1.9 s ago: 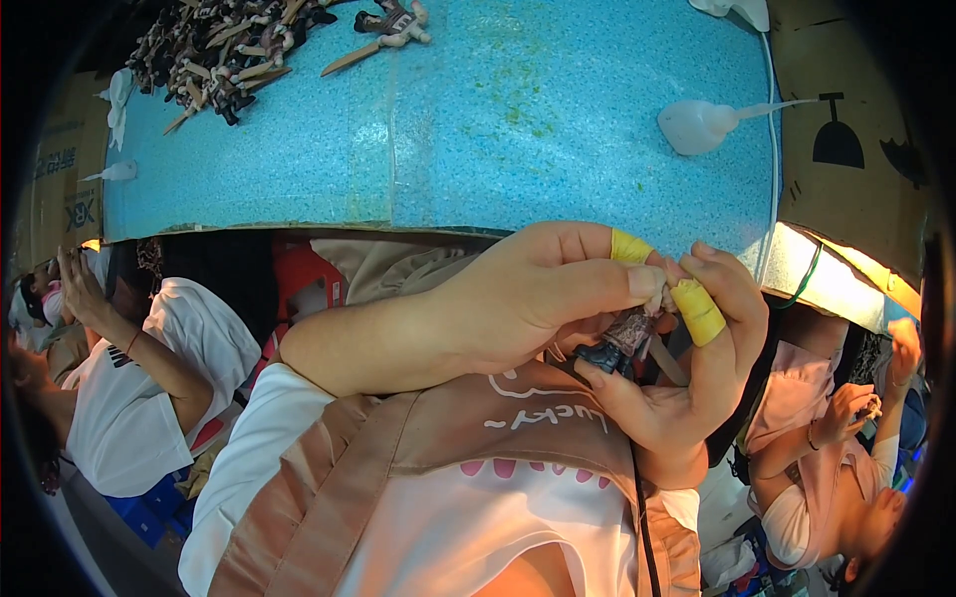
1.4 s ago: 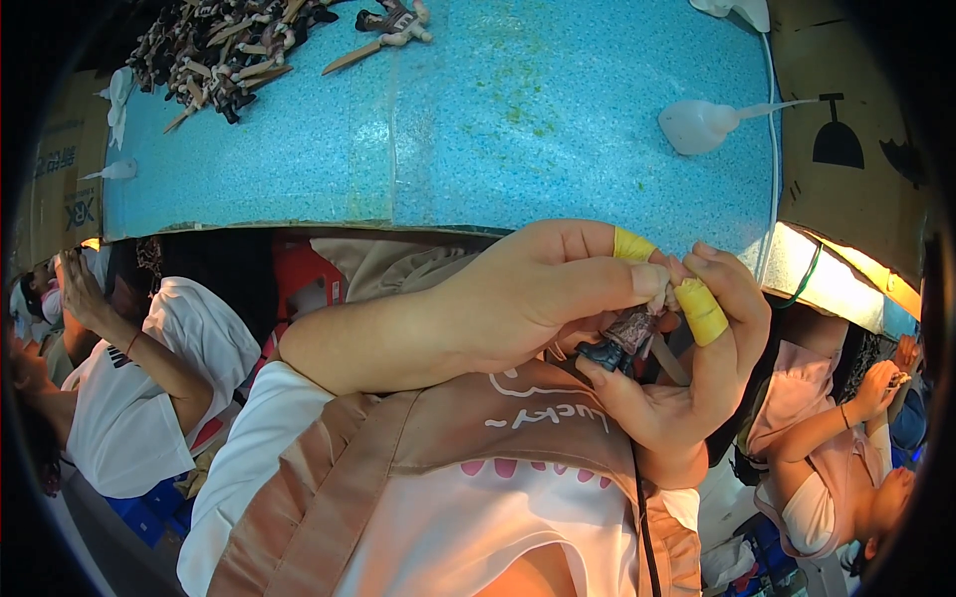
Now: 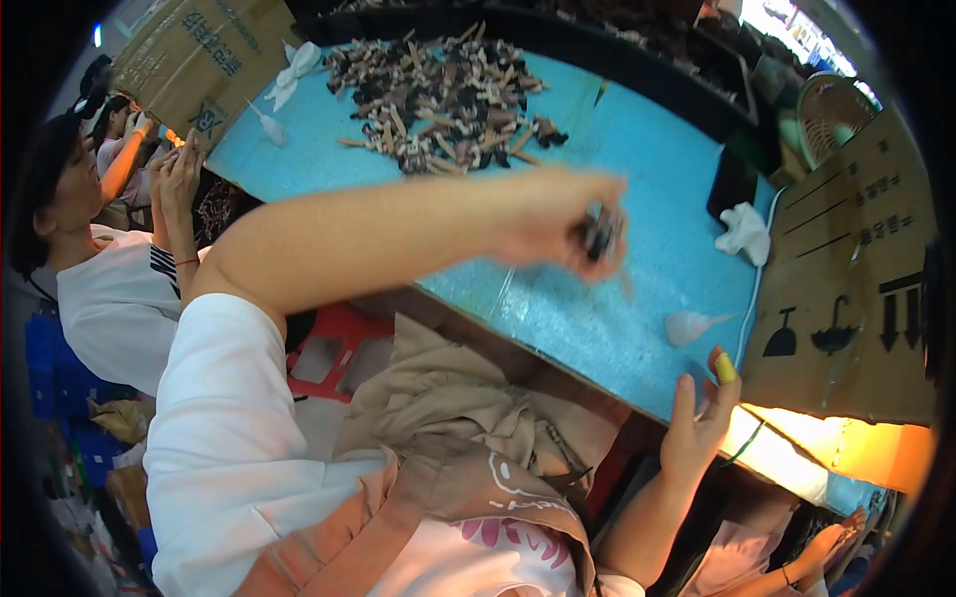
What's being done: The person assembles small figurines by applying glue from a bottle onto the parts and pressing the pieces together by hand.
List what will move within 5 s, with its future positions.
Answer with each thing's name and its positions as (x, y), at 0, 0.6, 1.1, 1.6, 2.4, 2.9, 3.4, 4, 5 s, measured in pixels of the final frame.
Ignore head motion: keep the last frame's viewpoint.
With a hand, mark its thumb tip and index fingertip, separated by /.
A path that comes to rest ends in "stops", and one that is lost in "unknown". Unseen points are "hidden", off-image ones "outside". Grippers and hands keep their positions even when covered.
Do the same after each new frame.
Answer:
small brown figurine with sword: hidden (544, 206) (616, 306) (614, 328) (611, 373) (617, 378) (605, 388) (587, 391) (597, 384)
translucent glue bottle with long nozzle: (689, 327) (683, 330) (701, 415) (679, 448) (643, 527) (645, 523) (644, 523) (634, 534) (638, 532)
left hand: (626, 170)/(626, 214) (526, 219)/(559, 193) (612, 339)/(629, 308) (614, 364)/(625, 325) (612, 416)/(628, 367) (613, 416)/(630, 370) (600, 420)/(621, 377) (580, 420)/(597, 377) (595, 420)/(614, 366)
right hand: (686, 381)/(720, 353) (669, 342)/(695, 322) (683, 433)/(731, 388) (674, 476)/(707, 444) (641, 564)/(670, 550) (649, 565)/(674, 546) (647, 558)/(664, 538) (640, 566)/(652, 549) (642, 560)/(659, 547)

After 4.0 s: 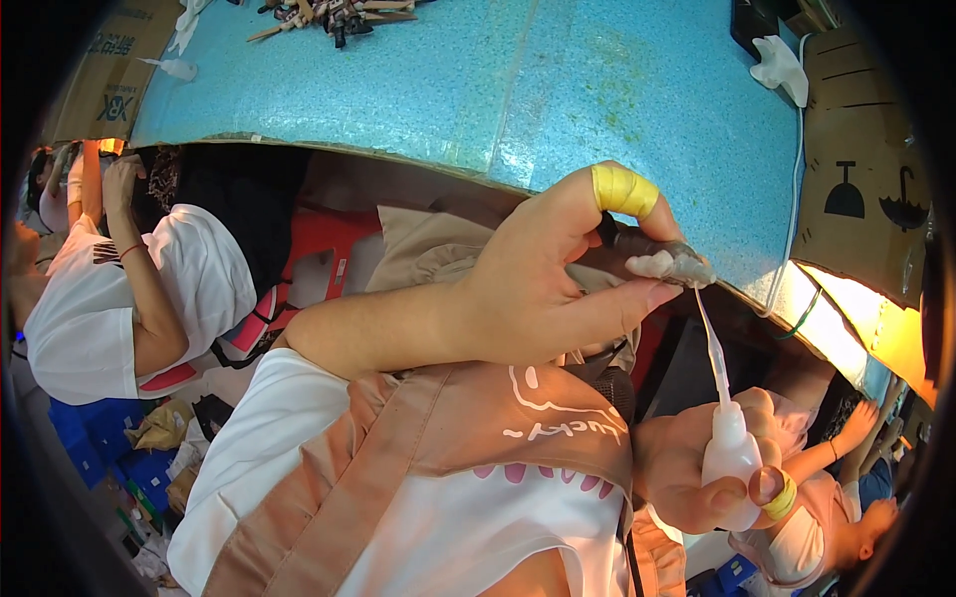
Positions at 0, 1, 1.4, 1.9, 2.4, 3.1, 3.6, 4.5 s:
small brown figurine with sword: (660, 257) (669, 248) (617, 179) (562, 143) (576, 164) (677, 207) (660, 219) (671, 229)
translucent glue bottle with long nozzle: (732, 464) (741, 467) (771, 221) (700, 123) (694, 116) stops
small beige figurine part: hidden hidden hidden hidden hidden (768, 260) (713, 225) (691, 244)
left hand: (639, 297)/(661, 233) (660, 296)/(680, 215) (615, 209)/(617, 147) (565, 164)/(555, 112) (577, 186)/(574, 135) (676, 242)/(691, 188) (658, 253)/(672, 198) (652, 249)/(682, 197)
right hand: (735, 502)/(745, 474) (741, 499)/(755, 474) (758, 231)/(762, 207) (677, 146)/(726, 134) (838, 222)/(840, 233) (773, 296)/(786, 261) (684, 251)/(720, 220) (656, 267)/(691, 246)

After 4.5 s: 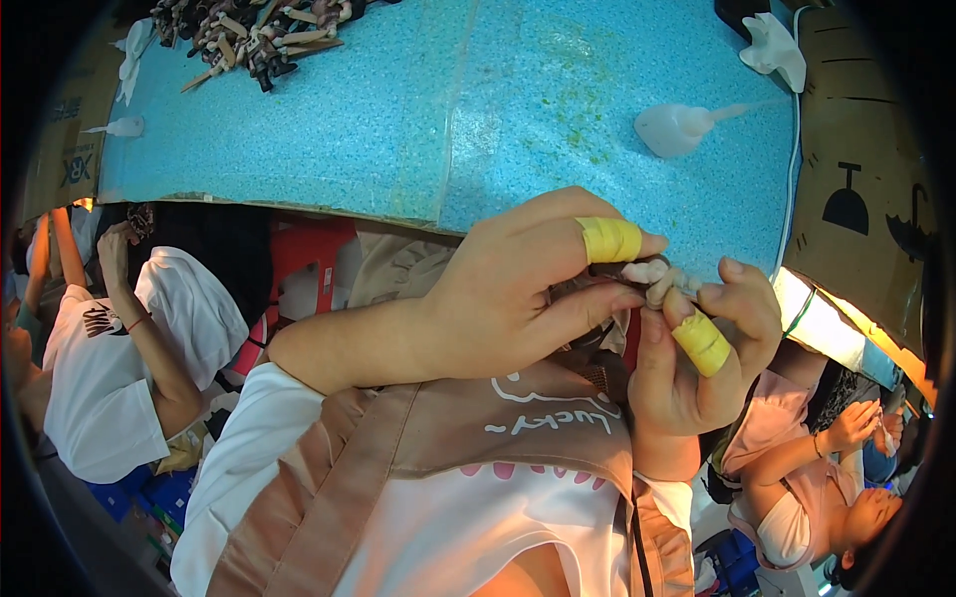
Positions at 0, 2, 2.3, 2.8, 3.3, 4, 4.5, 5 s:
small brown figurine with sword: (642, 275) (620, 264) (623, 275) (636, 291) (619, 326) (612, 285) stops
small beige figurine part: (665, 290) (633, 313) (636, 319) (655, 259) (628, 289) (620, 251) stops
left hand: (620, 297)/(655, 241) (605, 310)/(657, 168) (603, 314)/(659, 194) (606, 354)/(641, 217) (582, 399)/(625, 272) (601, 356)/(617, 244) stops
right hand: (626, 309)/(662, 300) (644, 325)/(659, 297) (636, 316)/(660, 285) (597, 338)/(684, 264) (579, 389)/(655, 276) (598, 379)/(642, 236) stops

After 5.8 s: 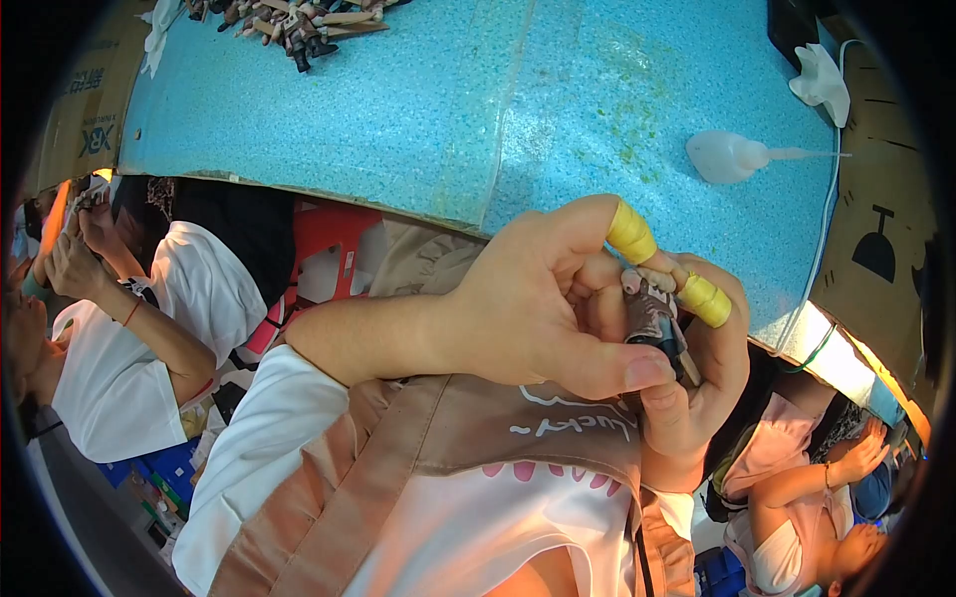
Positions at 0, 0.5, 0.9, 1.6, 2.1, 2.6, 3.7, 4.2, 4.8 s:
small brown figurine with sword: (648, 312) (647, 314) (648, 312) (664, 300) (669, 286) (674, 289) (672, 300) stops
translucent glue bottle with long nozzle: (727, 155) (727, 155) (727, 155) (727, 155) (727, 155) (726, 156) (766, 441) (760, 438) (769, 441)
small beige figurine part: (657, 279) (656, 282) (658, 281) (678, 264) (680, 249) stops
left hand: (632, 389)/(656, 266) (628, 389)/(651, 273) (635, 382)/(655, 266) (654, 380)/(673, 243) (654, 361)/(675, 235) (675, 340)/(688, 232) (664, 405)/(693, 239) (663, 409)/(691, 239) (669, 401)/(691, 234)
right hand: (631, 402)/(679, 271) (631, 402)/(678, 274) (632, 398)/(683, 270) (652, 379)/(702, 246) (669, 366)/(706, 244) (712, 184)/(750, 159) (772, 474)/(805, 438) (769, 462)/(792, 440) (779, 463)/(801, 435)

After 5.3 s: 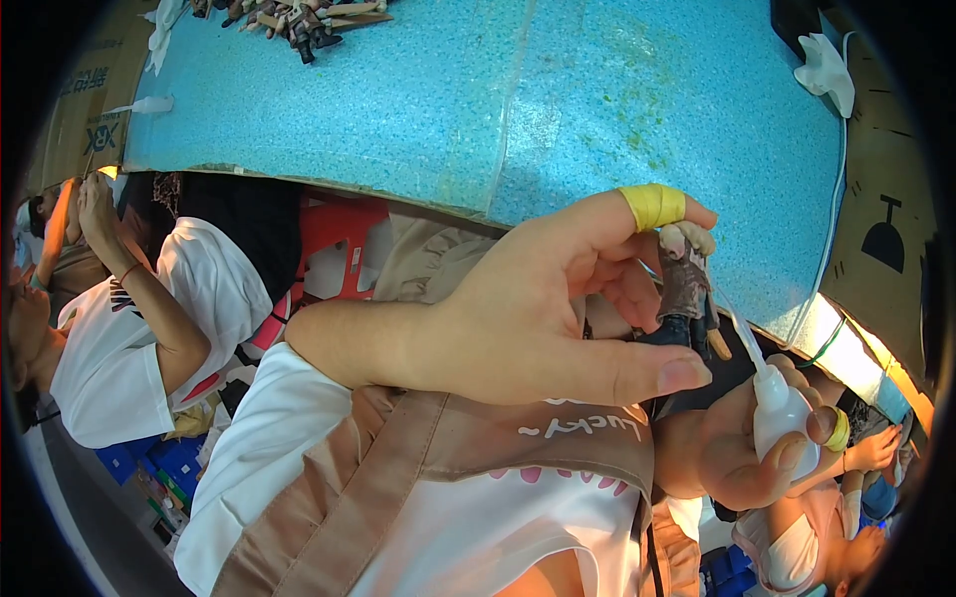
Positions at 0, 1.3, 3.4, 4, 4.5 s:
small brown figurine with sword: (683, 284) (672, 292) (664, 288) (654, 298) (655, 356)
translucent glue bottle with long nozzle: (783, 424) (783, 199) (799, 209) stops
small beige figurine part: (695, 236) (688, 252) (679, 257) (669, 267) (676, 315)
left hand: (682, 389)/(702, 219) (666, 394)/(695, 236) (679, 378)/(690, 218) (661, 378)/(686, 229) (621, 477)/(694, 270)
right hand: (794, 441)/(821, 418) (767, 203)/(801, 192) (606, 353)/(681, 239) (615, 369)/(677, 242) (603, 418)/(698, 284)

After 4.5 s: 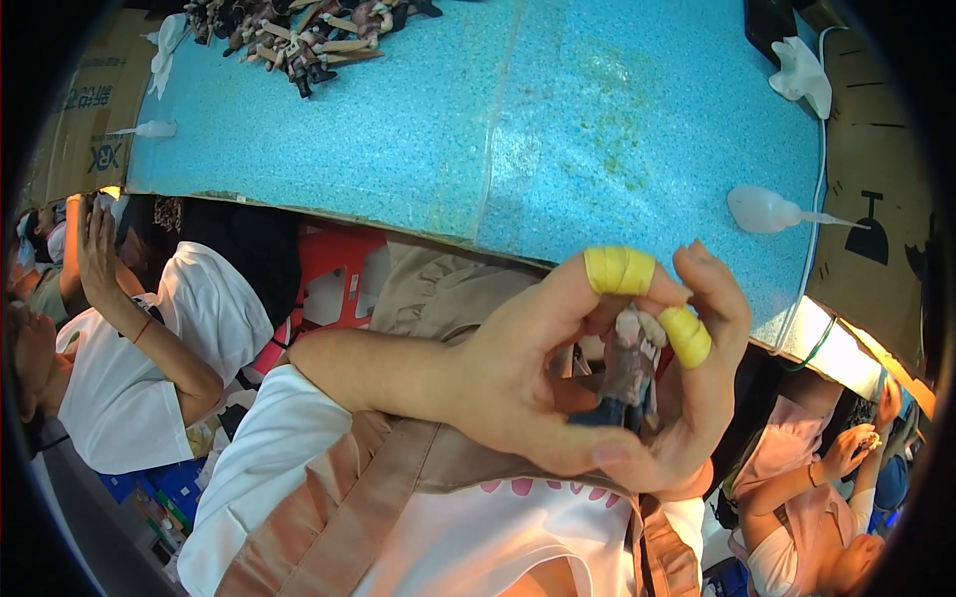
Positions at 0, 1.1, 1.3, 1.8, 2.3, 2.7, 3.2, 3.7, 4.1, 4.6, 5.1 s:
small brown figurine with sword: (630, 366) (636, 325) (633, 328) (631, 336) (628, 363) (624, 413) (620, 441) (653, 339) (604, 94) hidden hidden
translucent glue bottle with long nozzle: (765, 209) (765, 209) (765, 209) (765, 209) (765, 209) (765, 209) (765, 209) (765, 209) (765, 209) (792, 237) (808, 252)
small beige figurine part: (648, 327) (648, 299) (645, 302) (644, 308) (647, 330) (650, 373) (649, 397) (669, 308) hidden hidden hidden
heap of brown figurines: (302, 34) (302, 34) (302, 34) (302, 34) (302, 34) (302, 34) (302, 34) (302, 34) (302, 34) outside outside
left hand: (603, 479)/(665, 284) (638, 406)/(658, 255) (636, 404)/(655, 258) (636, 411)/(656, 261) (610, 466)/(661, 282) (578, 511)/(668, 330) (574, 548)/(699, 372) (647, 415)/(674, 262) (640, 61)/(604, 70) outside (482, 2)/outside
right hand: (586, 427)/(668, 297) (598, 411)/(643, 276) (595, 416)/(646, 277) (594, 419)/(645, 282) (590, 428)/(656, 298) (560, 460)/(675, 329) (581, 473)/(691, 364) (604, 444)/(704, 289) (752, 242)/(808, 220) (729, 231)/(774, 207) (750, 245)/(771, 231)

